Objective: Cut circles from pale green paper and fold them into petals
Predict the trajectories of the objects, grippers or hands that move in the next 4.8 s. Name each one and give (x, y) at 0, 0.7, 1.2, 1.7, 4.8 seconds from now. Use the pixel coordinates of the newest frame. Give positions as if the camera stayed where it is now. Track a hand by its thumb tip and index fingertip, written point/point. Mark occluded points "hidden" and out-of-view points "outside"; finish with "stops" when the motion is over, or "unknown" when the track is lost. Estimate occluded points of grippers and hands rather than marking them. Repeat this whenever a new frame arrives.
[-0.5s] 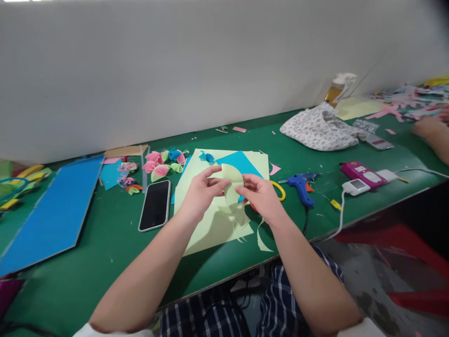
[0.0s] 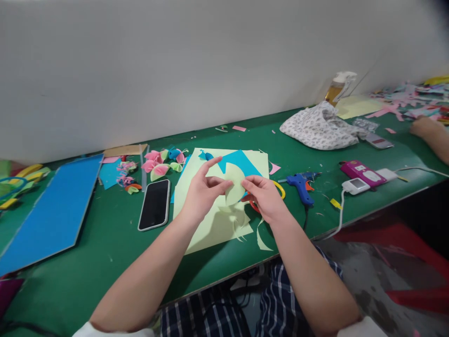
pale green paper circle: (234, 183) (237, 182) (236, 198) (240, 177) (238, 180)
pale green paper circle: hidden (234, 192) (215, 194) (223, 201) (223, 201)
left hand: (233, 181)/(221, 158) (235, 184)/(227, 162) (215, 192)/(218, 179) (233, 181)/(233, 180) (237, 186)/(235, 186)
right hand: (239, 179)/(239, 185) (238, 181)/(239, 188) (234, 207)/(235, 198) (242, 180)/(241, 186) (239, 185)/(240, 185)

